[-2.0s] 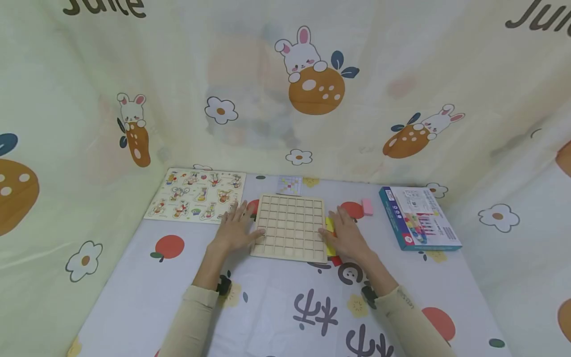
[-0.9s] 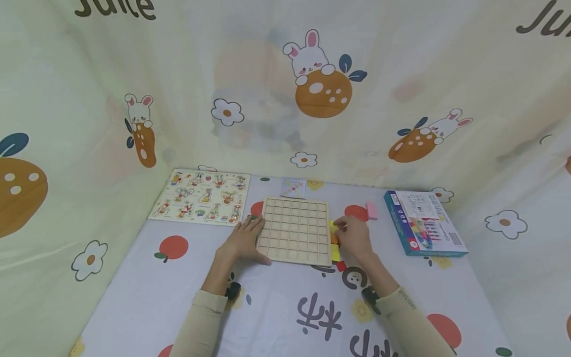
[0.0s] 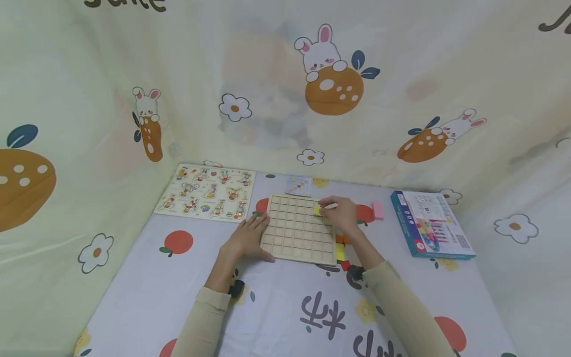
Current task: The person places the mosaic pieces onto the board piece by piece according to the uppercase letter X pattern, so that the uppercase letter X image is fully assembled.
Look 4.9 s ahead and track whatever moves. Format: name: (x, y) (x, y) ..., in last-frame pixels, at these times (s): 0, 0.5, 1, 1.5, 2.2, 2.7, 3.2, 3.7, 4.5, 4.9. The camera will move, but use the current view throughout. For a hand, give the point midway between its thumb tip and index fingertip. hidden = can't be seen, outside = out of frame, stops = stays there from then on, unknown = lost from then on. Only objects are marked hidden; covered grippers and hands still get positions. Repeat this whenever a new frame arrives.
yellow square tile: (318, 210) (296, 207) (283, 206) stops
yellow square tile: (339, 224) (339, 224) (339, 224) (339, 224) hidden hidden (339, 221) (326, 212) (290, 215) (287, 216)
right hand: (328, 206) (306, 202) (295, 201) (292, 202) (320, 197) (345, 216) (348, 217) (336, 206) (301, 208) (298, 208)

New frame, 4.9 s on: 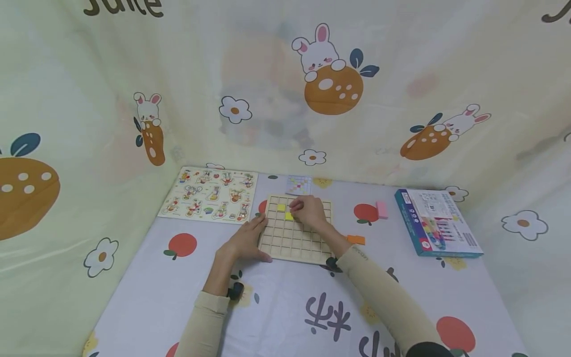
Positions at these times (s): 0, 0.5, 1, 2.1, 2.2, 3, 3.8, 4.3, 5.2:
red square tile: (351, 265) (351, 265) (351, 265) (350, 262) (349, 259) (319, 232) (299, 226) stops
right hand: (300, 209) (330, 211) (349, 223) (355, 255) (355, 253) (330, 223) (308, 218) (329, 213) (331, 209)

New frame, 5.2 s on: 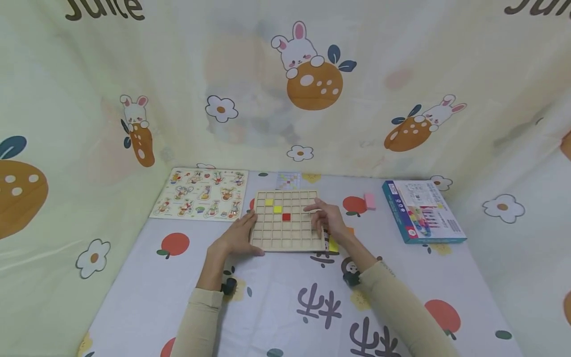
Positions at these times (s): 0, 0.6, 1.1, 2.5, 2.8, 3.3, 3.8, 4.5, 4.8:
yellow square tile: (334, 248) (334, 248) (334, 248) (323, 233) (306, 232) (297, 233) stops
right hand: (319, 203) (320, 215) (335, 237) (331, 227) (316, 226) (309, 225) (331, 217) (340, 231) (341, 235)

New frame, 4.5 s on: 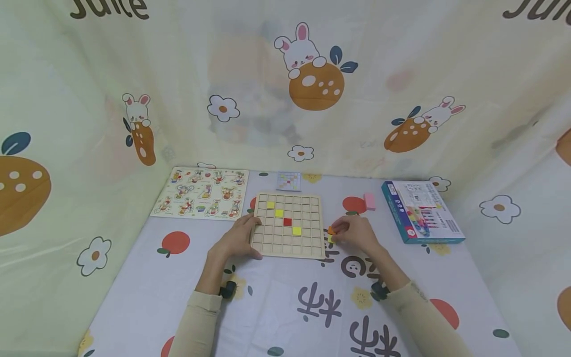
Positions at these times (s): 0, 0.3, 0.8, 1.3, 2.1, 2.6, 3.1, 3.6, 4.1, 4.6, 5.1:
wooden grid board: (287, 225) (287, 225) (287, 225) (287, 225) (287, 225) (287, 229) (287, 231) (286, 237) stops
yellow square tile: (331, 239) (332, 238) (331, 237) (313, 237) (306, 244) (303, 255) stops
orange square tile: (330, 231) (330, 231) (330, 231) hidden hidden hidden (331, 230) (331, 228) (315, 221) (308, 222) (306, 218)
right hand: (340, 230) (341, 234) (340, 234) (324, 228) (316, 236) (330, 224) (340, 225) (338, 222) (324, 213) (317, 215) (316, 212)

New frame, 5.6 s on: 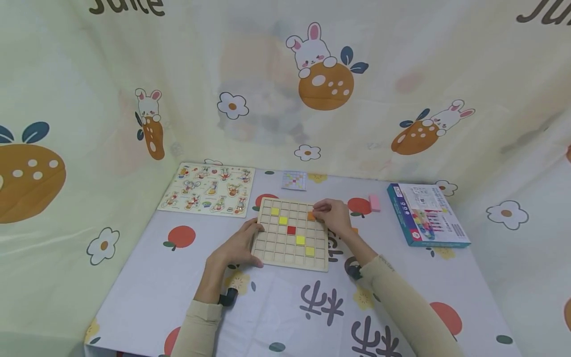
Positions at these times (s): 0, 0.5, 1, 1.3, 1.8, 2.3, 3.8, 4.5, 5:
orange square tile: hidden hidden hidden hidden hidden (346, 229) (302, 227) stops
right hand: (322, 209) (320, 211) (334, 206) (346, 212) (350, 222) (352, 227) (312, 220) (331, 204) (321, 200)

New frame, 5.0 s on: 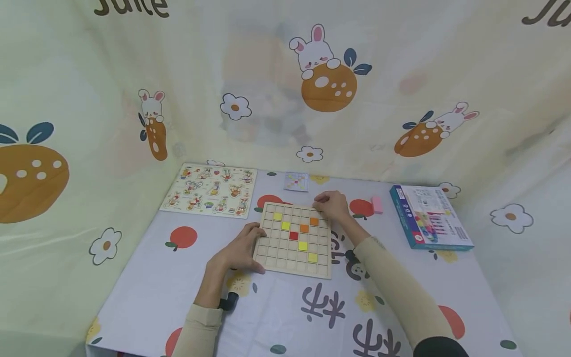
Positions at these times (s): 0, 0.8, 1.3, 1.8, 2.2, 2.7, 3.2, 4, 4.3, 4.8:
orange square tile: hidden hidden hidden hidden hidden hidden (330, 216) (338, 209) (336, 207) (312, 215)
right hand: (323, 202) (324, 202) (322, 205) (324, 204) (328, 204) (335, 207) (337, 205) (345, 207) (345, 203) (322, 210)

